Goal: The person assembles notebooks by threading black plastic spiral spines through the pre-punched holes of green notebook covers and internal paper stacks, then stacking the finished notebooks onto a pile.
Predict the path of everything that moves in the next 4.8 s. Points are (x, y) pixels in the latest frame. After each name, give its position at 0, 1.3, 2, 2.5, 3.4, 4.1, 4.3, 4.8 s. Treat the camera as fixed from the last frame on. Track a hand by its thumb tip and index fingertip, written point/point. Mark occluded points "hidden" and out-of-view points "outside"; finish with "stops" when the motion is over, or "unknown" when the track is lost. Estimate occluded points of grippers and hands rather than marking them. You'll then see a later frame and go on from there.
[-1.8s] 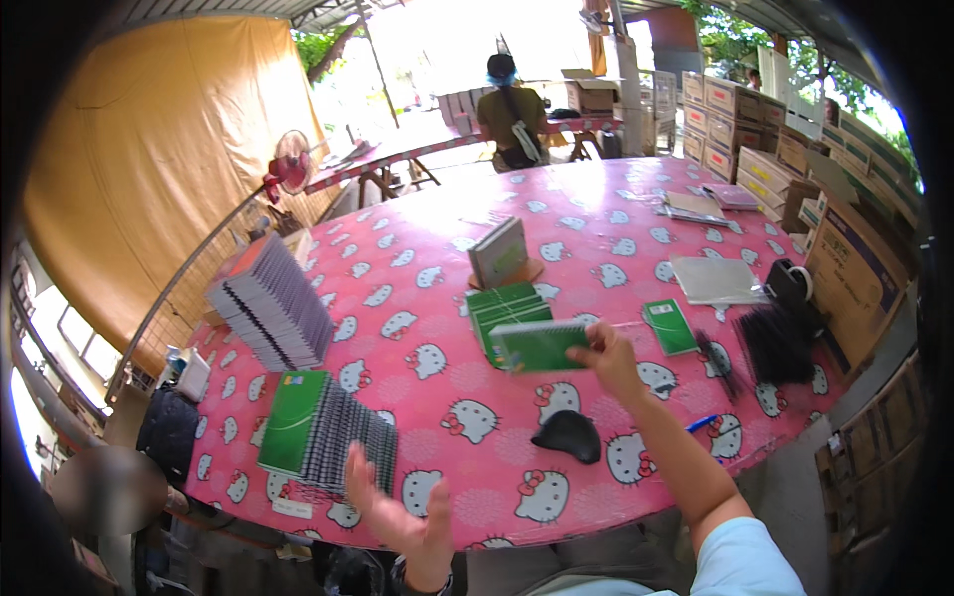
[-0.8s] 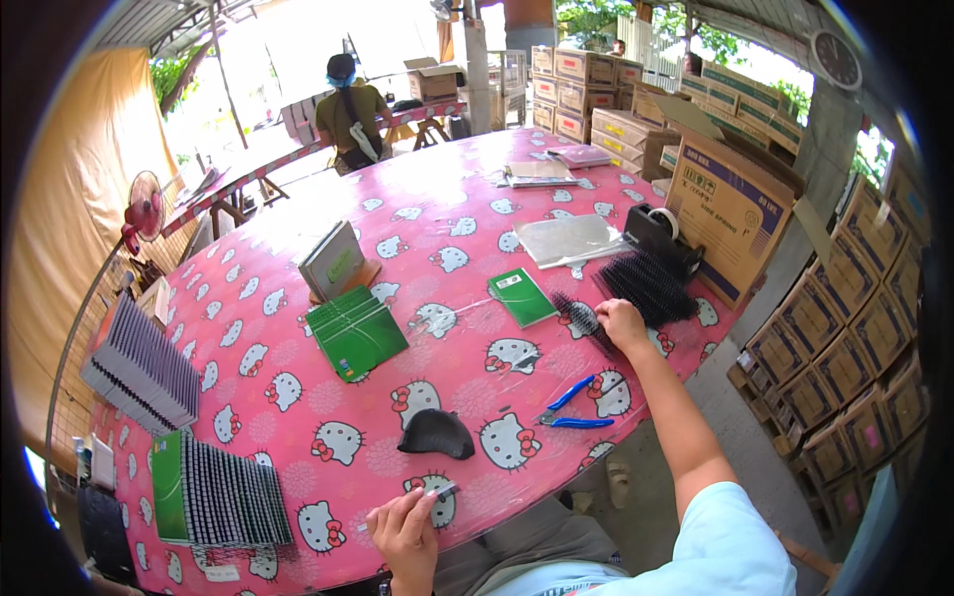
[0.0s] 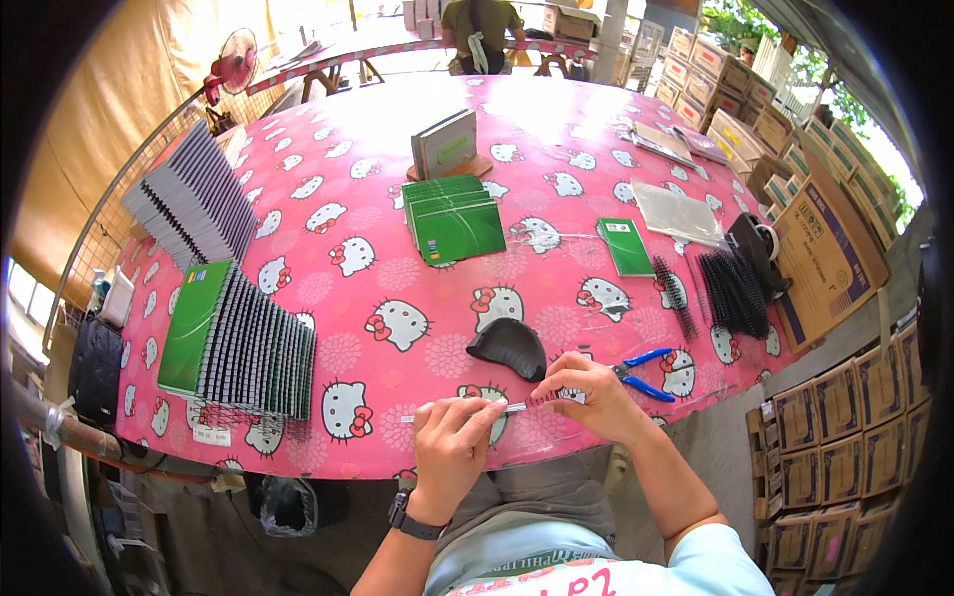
green notebook: (470, 413) (462, 417) (461, 413) (465, 418) (474, 412) (452, 421) (443, 432) (412, 457)
black curved rubber pad: (510, 347) (510, 347) (504, 355) (529, 369) (482, 364) stops
black spiral coil: (556, 398) (543, 411) (562, 432) (534, 431) (474, 407) (458, 405) (450, 422) (385, 452)
left hand: (489, 418)/(500, 405) (501, 421)/(504, 408) (521, 436)/(513, 416) (494, 428)/(476, 418) (466, 414)/(436, 398) (458, 417)/(439, 405) (455, 426)/(437, 417) (427, 440)/(409, 426)
right hand: (549, 407)/(535, 391) (541, 420)/(520, 382) (526, 398)/(477, 349) (549, 405)/(529, 380) (511, 403)/(489, 382) (453, 417)/(455, 391) (438, 434)/(450, 407) (416, 444)/(414, 423)

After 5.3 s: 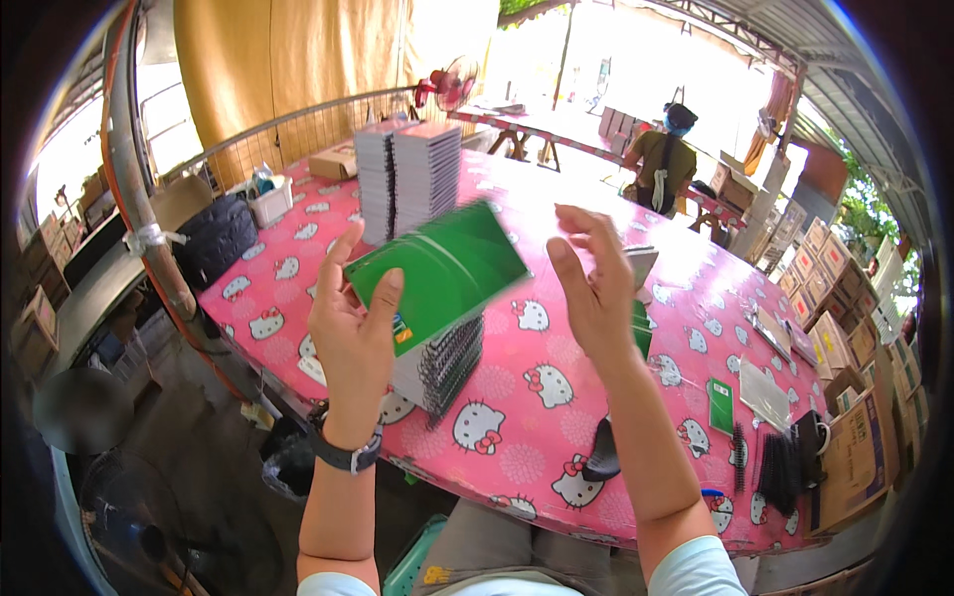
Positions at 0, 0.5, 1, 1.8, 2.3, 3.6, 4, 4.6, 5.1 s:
green notebook: (642, 337) (642, 337) (616, 344) (577, 466) (568, 475) (566, 468) (555, 471) stops
black curved rubber pad: (602, 451) (602, 451) (602, 451) (602, 451) (602, 451) (602, 451) (608, 448) (609, 470) (620, 471)
black spiral coil: hidden hidden hidden hidden hidden (620, 490) (625, 495) (624, 497) (607, 512)
left hand: (407, 278)/(376, 241) (375, 280)/(387, 268) (290, 381)/(278, 345) (532, 464)/(527, 442) (556, 488)/(580, 478) (578, 485)/(591, 475) (591, 495)/(595, 480) (579, 491)/(586, 474) (570, 496)/(574, 482)
right hand: (534, 252)/(548, 217) (474, 252)/(470, 255) (646, 340)/(655, 336) (594, 479)/(603, 470) (697, 434)/(694, 429) (614, 496)/(612, 480) (606, 479)/(608, 438) (619, 485)/(617, 467) (622, 488)/(621, 473)

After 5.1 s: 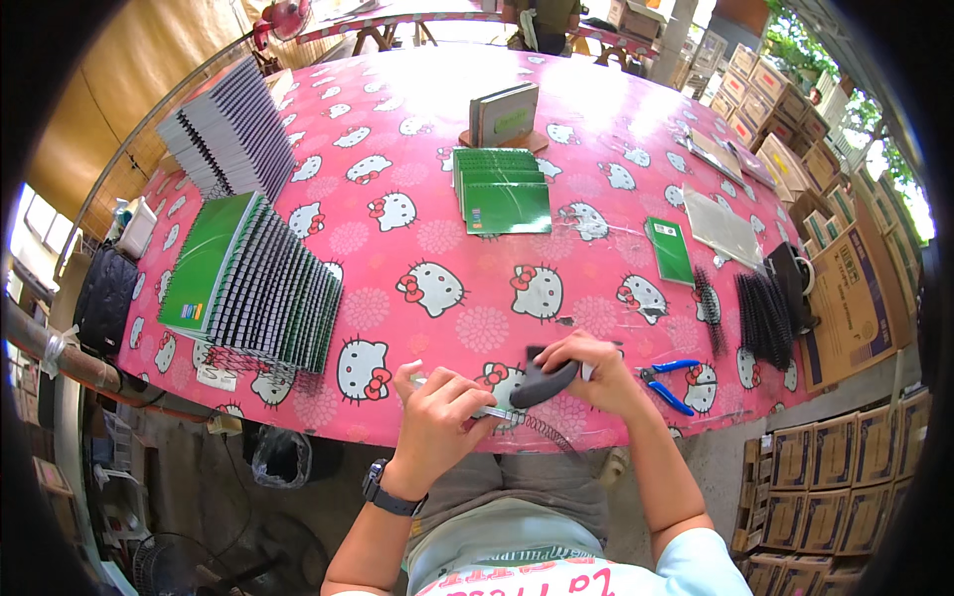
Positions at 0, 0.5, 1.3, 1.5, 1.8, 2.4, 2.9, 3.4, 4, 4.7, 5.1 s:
green notebook: (470, 402) (468, 405) (474, 408) (477, 407) (485, 407) (472, 417) (424, 416) (208, 259) stops
green notebook: (507, 207) (507, 207) (507, 207) (507, 207) (507, 207) (507, 207) (507, 207) (507, 207) (507, 207) (477, 353) (421, 374)
black curved rubber pad: (544, 378) (535, 370) (524, 342) (514, 359) (531, 325) (546, 324) stops
black spiral coil: (546, 431) (545, 424) (509, 413) (502, 410) (495, 404) (488, 412) (427, 410) (237, 272) (230, 266) stops
left hand: (495, 420)/(491, 405) (484, 419)/(459, 352) (469, 408)/(441, 387) (467, 409)/(439, 391) (474, 409)/(446, 389) (468, 419)/(456, 402) (439, 417)/(416, 389) (157, 287)/(159, 277) (124, 360)/(133, 313) (490, 381)/(493, 334) (427, 360)/(429, 331)
right hand: (559, 393)/(549, 377) (555, 383)/(541, 368) (551, 352)/(534, 331) (542, 368)/(522, 350) (564, 341)/(541, 316) (457, 432)/(462, 406) (429, 420)/(421, 405) (249, 166)/(254, 168) (380, 185)/(383, 162) (523, 358)/(540, 348) (544, 247)/(549, 229)

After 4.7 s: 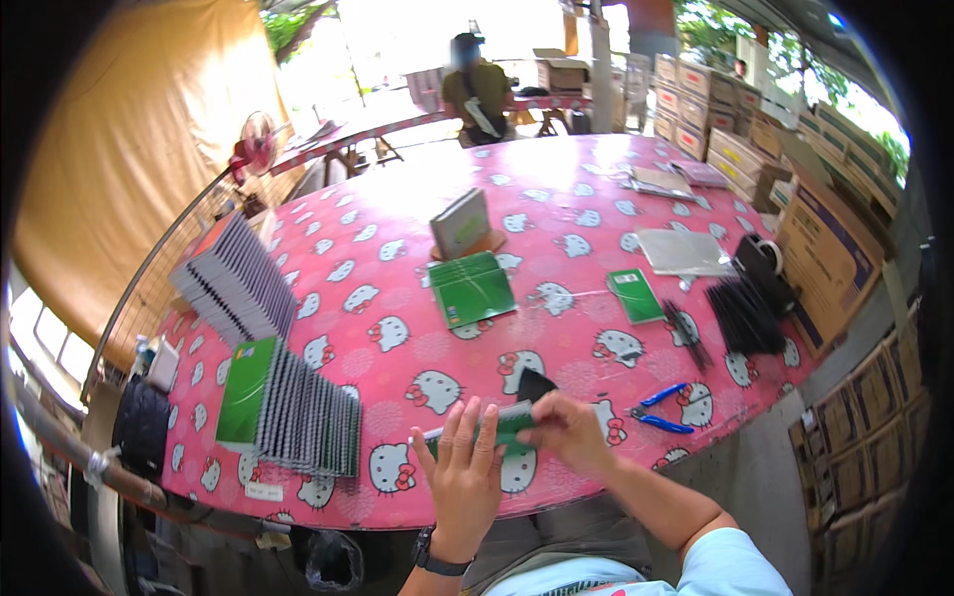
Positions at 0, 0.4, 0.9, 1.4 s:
green notebook: (484, 434) (446, 462) stops
left hand: (494, 451)/(484, 414) (447, 448)/(444, 425) (466, 301)/(420, 291) (466, 289)/(462, 285)
right hand: (521, 428)/(532, 417) (522, 331)/(525, 314) (477, 299)/(506, 267) (487, 305)/(506, 274)

